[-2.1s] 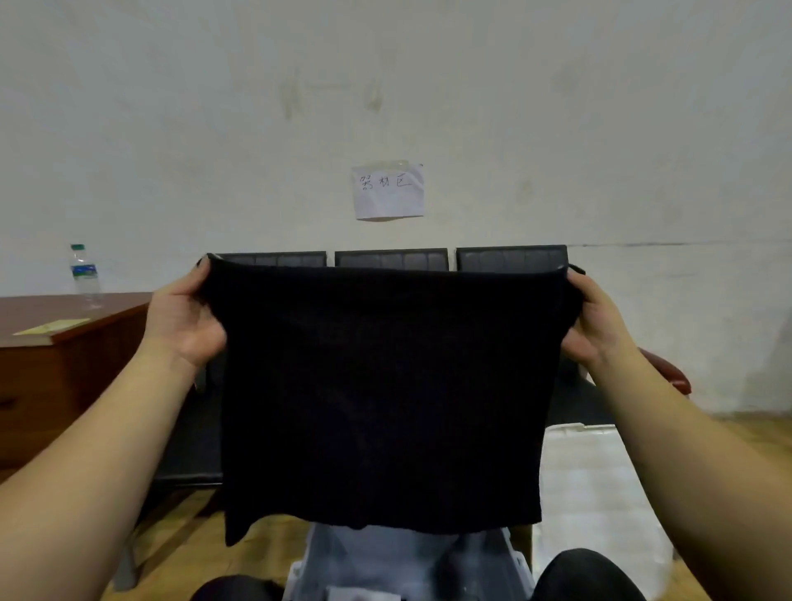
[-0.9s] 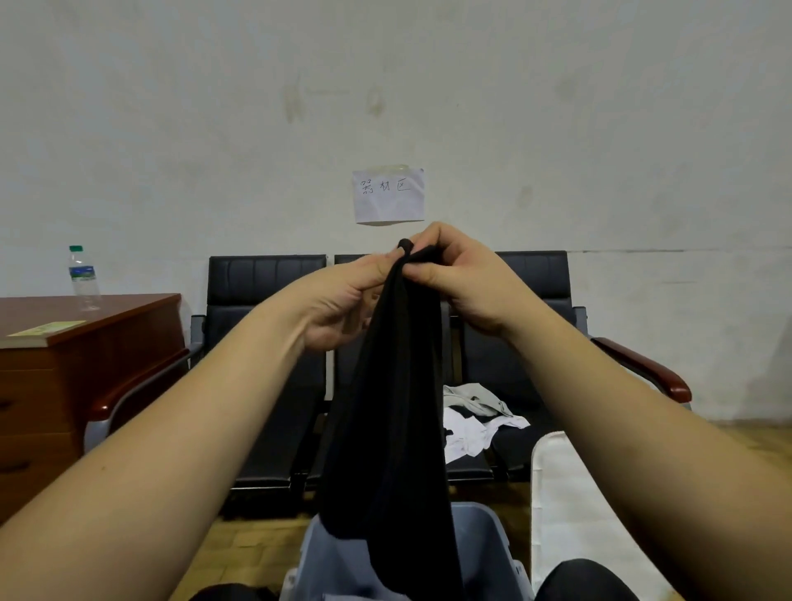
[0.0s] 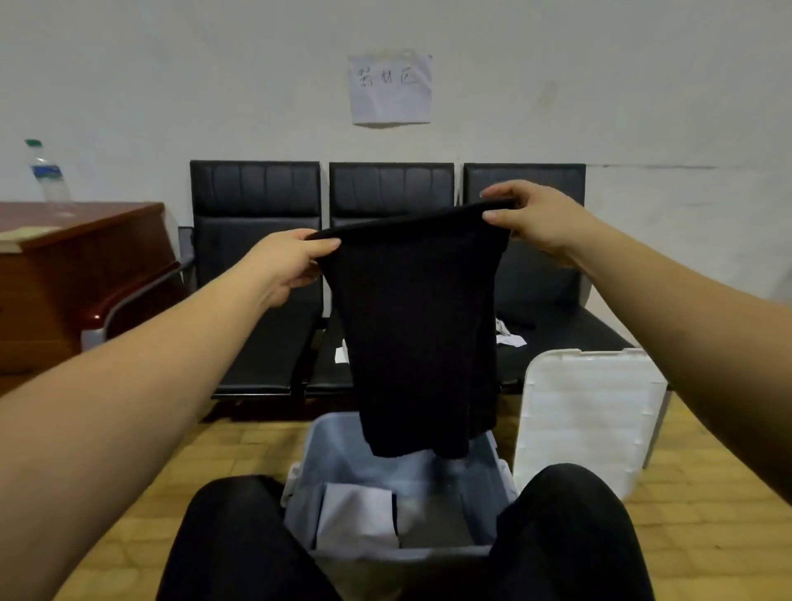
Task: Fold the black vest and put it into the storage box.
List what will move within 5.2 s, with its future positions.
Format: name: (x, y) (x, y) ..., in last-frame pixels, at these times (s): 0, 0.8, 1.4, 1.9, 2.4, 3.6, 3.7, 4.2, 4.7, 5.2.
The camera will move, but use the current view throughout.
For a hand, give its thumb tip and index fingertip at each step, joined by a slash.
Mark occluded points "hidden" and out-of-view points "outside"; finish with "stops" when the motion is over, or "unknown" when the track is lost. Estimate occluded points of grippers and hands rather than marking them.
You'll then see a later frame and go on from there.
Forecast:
black vest: (418, 328) (403, 318) (421, 333) (411, 306) (405, 319) (405, 360) (406, 361) (409, 359) (420, 360) (428, 413)
left hand: (339, 246)/(339, 244) (371, 263)/(368, 265) (383, 302)/(385, 302) (375, 260)/(378, 258) (378, 278)/(379, 276) (383, 370)/(377, 371) (383, 371)/(378, 371) (383, 375)/(380, 380) (404, 378)/(409, 386) (395, 424)/(397, 428)
right hand: (483, 216)/(477, 198) (472, 253)/(464, 254) (470, 281)/(459, 277) (458, 253)/(453, 248) (449, 280)/(443, 277) (437, 368)/(445, 372) (436, 371)/(440, 377) (438, 354)/(434, 349) (440, 337)/(437, 335) (461, 389)/(460, 388)

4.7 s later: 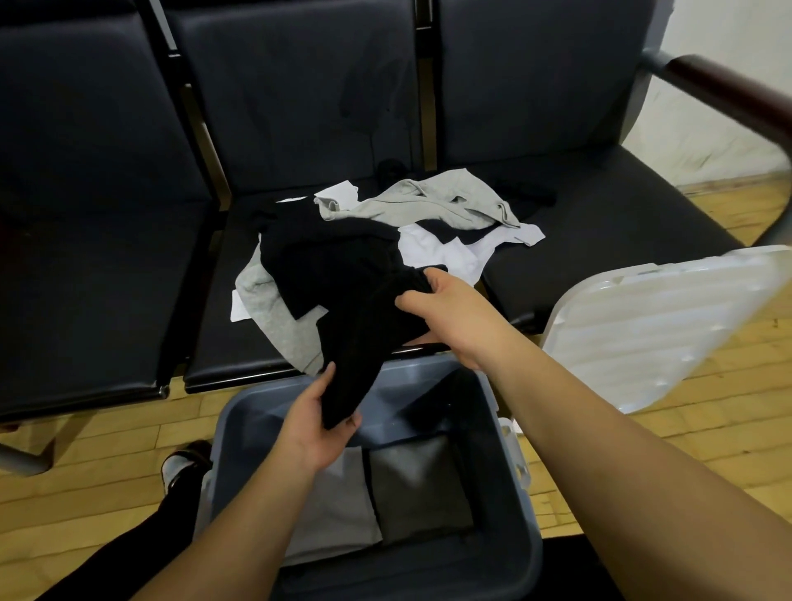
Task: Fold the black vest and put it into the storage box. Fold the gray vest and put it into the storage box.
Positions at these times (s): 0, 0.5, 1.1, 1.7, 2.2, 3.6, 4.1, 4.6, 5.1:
black vest: (365, 337) (390, 424) (395, 508) (411, 479) (411, 482) hidden hidden hidden hidden
gray vest: (431, 201) (431, 201) (431, 201) hidden hidden (425, 182) (424, 189) (458, 107) outside
left hand: (340, 367)/(355, 368) (336, 445)/(342, 444) (341, 502)/(346, 500) (367, 516)/(375, 507) (361, 534)/(357, 544) (397, 217)/(397, 211) (411, 220)/(409, 222) (464, 137)/(462, 139) outside
right hand: (398, 301)/(391, 291) (446, 382)/(443, 376) (450, 482)/(436, 475) (461, 505)/(453, 496) (461, 515)/(465, 516) (483, 228)/(484, 215) (502, 221)/(501, 223) (469, 90)/(463, 102) outside

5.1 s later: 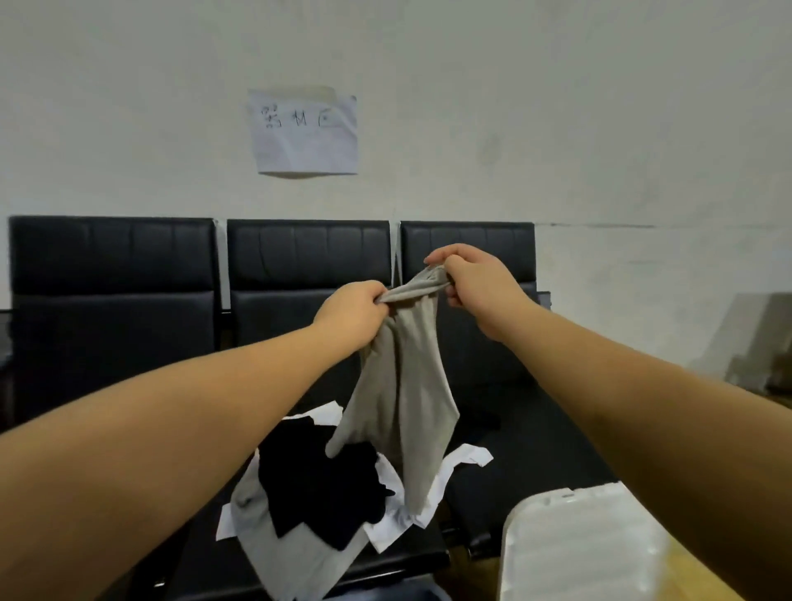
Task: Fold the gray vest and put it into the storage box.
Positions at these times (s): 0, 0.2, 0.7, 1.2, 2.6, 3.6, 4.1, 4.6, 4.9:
gray vest: (406, 384) (387, 401) (333, 491) (317, 583) outside outside outside outside outside
left hand: (384, 302)/(390, 310) (373, 262)/(383, 270) (268, 317)/(267, 334) (160, 362)/(198, 370) unknown
right hand: (452, 263)/(427, 263) (475, 215)/(443, 219) (462, 260)/(440, 235) (497, 292)/(477, 313) (437, 292)/(436, 297) (333, 584)/(330, 571) (489, 308)/(453, 311) (533, 287)/(521, 293) (545, 288)/(530, 295)

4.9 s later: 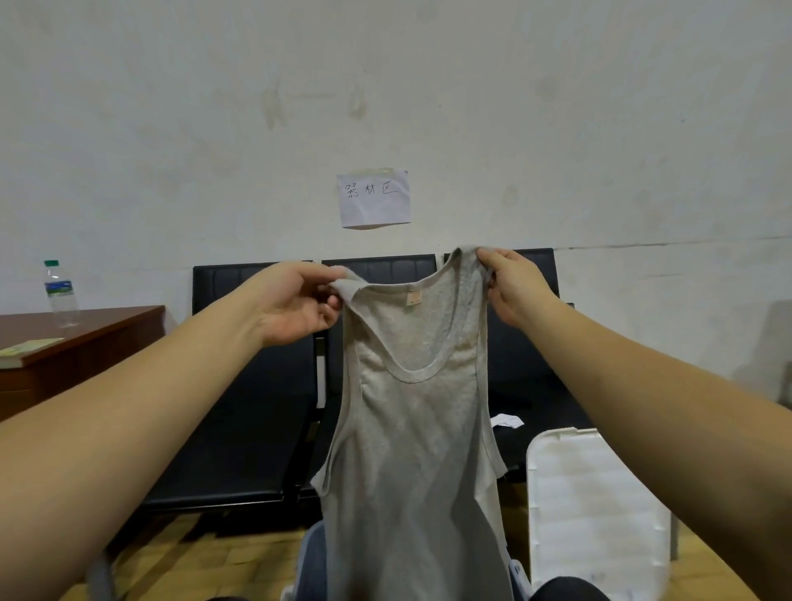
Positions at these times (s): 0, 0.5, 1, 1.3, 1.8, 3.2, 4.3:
gray vest: (411, 446) (423, 442) (403, 441) (387, 458) (391, 467) (391, 494) (398, 457)
left hand: (344, 281)/(352, 281) (355, 259)/(348, 259) (323, 263)/(311, 261) (315, 276)/(319, 270) (382, 287)/(394, 282) (335, 270)/(336, 267) (356, 428)/(368, 429)
right hand: (480, 252)/(475, 254) (484, 248)/(481, 249) (460, 257)/(468, 259) (440, 285)/(434, 293) (378, 270)/(383, 277) (402, 386)/(388, 396) (397, 319)/(383, 327)

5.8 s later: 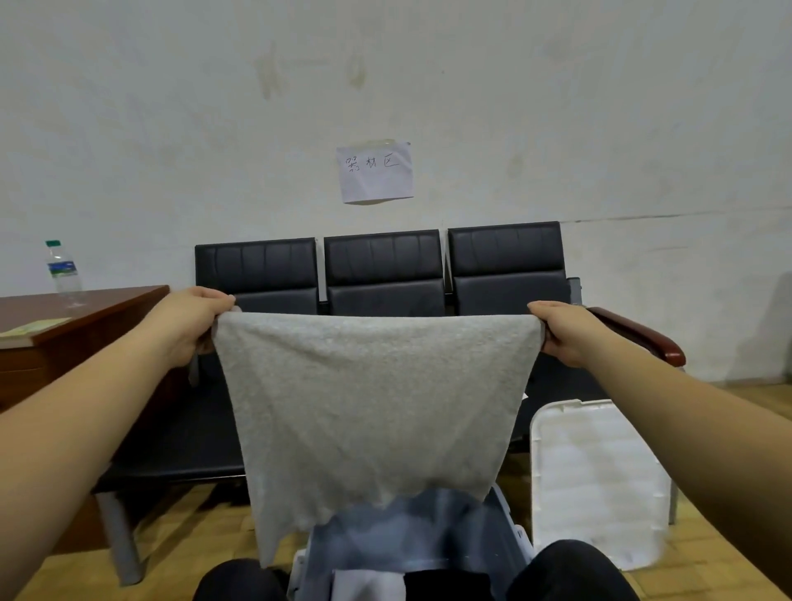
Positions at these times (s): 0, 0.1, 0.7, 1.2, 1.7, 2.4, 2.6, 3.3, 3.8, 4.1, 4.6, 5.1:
gray vest: (374, 409) (375, 418) (394, 416) (383, 384) (399, 394) (378, 393) (381, 394) (404, 392) (401, 416) (400, 387) (399, 386) (400, 372)
left hand: (231, 298)/(236, 302) (232, 311)/(244, 307) (246, 322)/(258, 312) (233, 291)/(237, 292) (210, 235)/(229, 227) (392, 216)/(416, 206) (388, 209)/(405, 205) (376, 367)/(371, 356) (335, 326)/(340, 322) (343, 302)/(349, 301) (355, 327)/(364, 325) (365, 321)/(371, 320)
right hand: (531, 307)/(524, 305) (534, 314)/(519, 308) (532, 312)/(522, 300) (538, 291)/(527, 292) (541, 209)/(541, 217) (397, 229)/(390, 221) (387, 232)/(384, 224) (400, 257)/(421, 254) (452, 320)/(458, 325) (453, 301)/(461, 307) (445, 324)/(445, 328) (436, 321)/(436, 322)

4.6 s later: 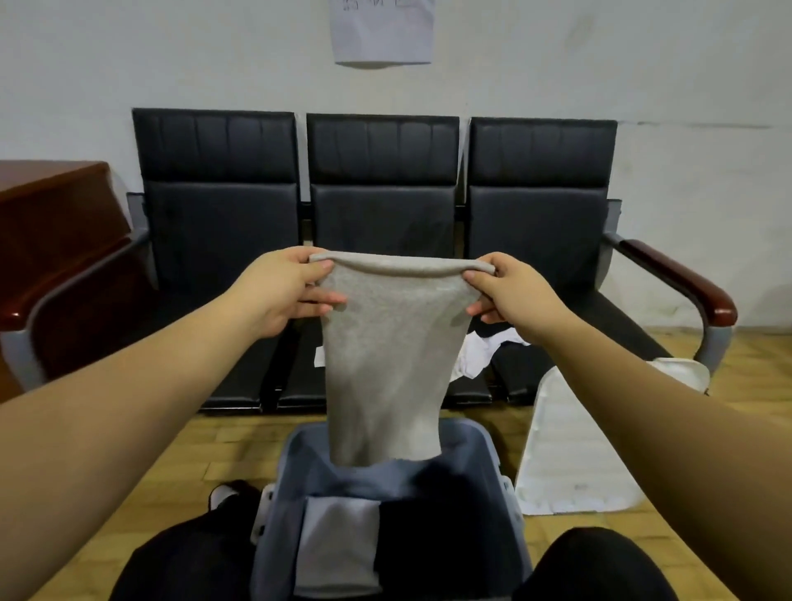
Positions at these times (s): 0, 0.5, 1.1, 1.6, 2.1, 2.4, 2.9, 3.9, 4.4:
gray vest: (390, 356) (394, 320) (390, 348) (389, 362) (388, 364) (388, 367) (400, 420) (428, 510) (425, 537)
left hand: (330, 263)/(344, 260) (350, 247)/(358, 245) (351, 311)/(359, 307) (342, 389)/(357, 382) (362, 375)/(344, 379) (359, 383)/(353, 385) (365, 425)/(365, 431) (402, 512)/(408, 512) (387, 565)/(382, 574)
right hand: (467, 270)/(465, 275) (449, 254)/(449, 255) (433, 322)/(432, 320) (426, 401)/(423, 392) (418, 382)/(427, 386) (416, 391)/(425, 398) (440, 434)/(436, 431) (468, 518)/(457, 520) (465, 564)/(467, 569)

